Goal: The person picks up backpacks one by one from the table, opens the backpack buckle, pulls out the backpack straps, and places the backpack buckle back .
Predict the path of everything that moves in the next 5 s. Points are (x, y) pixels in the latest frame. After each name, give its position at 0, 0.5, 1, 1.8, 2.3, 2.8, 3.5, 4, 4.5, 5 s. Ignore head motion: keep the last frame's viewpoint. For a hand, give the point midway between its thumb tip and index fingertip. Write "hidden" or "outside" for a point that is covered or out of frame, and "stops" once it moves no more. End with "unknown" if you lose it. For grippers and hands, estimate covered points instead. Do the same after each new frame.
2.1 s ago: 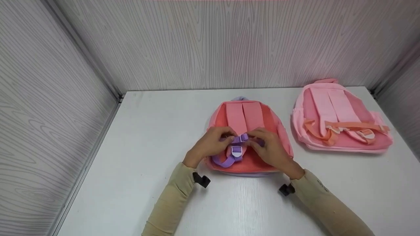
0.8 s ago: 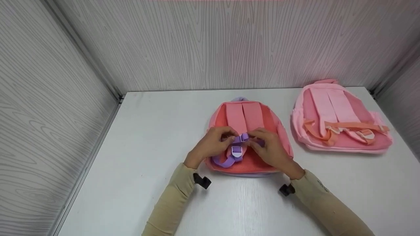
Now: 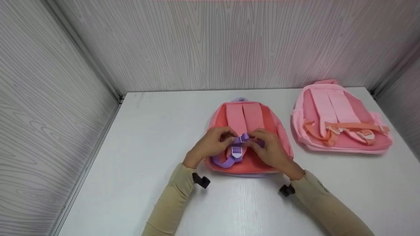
left hand: (233, 136) (231, 136) (236, 136) (233, 137) (235, 136) (236, 136) (240, 139) stops

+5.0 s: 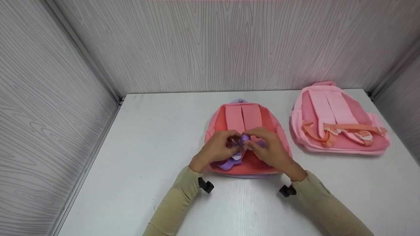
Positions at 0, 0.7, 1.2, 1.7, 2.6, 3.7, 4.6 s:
purple chest strap with white buckle: (244, 139) (241, 137) (246, 140) (251, 139) (258, 138) (262, 139) (269, 138)
left hand: (240, 141) (238, 142) (239, 142) (239, 142) (239, 141) (246, 140) (260, 139)
right hand: (241, 137) (243, 135) (248, 132) (256, 131) (275, 127) (280, 129) (281, 130)

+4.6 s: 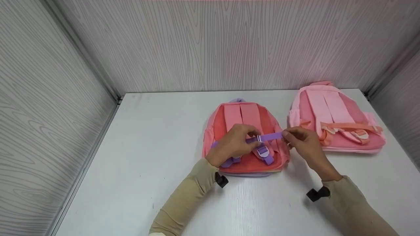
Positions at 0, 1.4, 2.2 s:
purple chest strap with white buckle: (268, 137) (277, 139) (277, 141)
left hand: (258, 138) (276, 138) (281, 138)

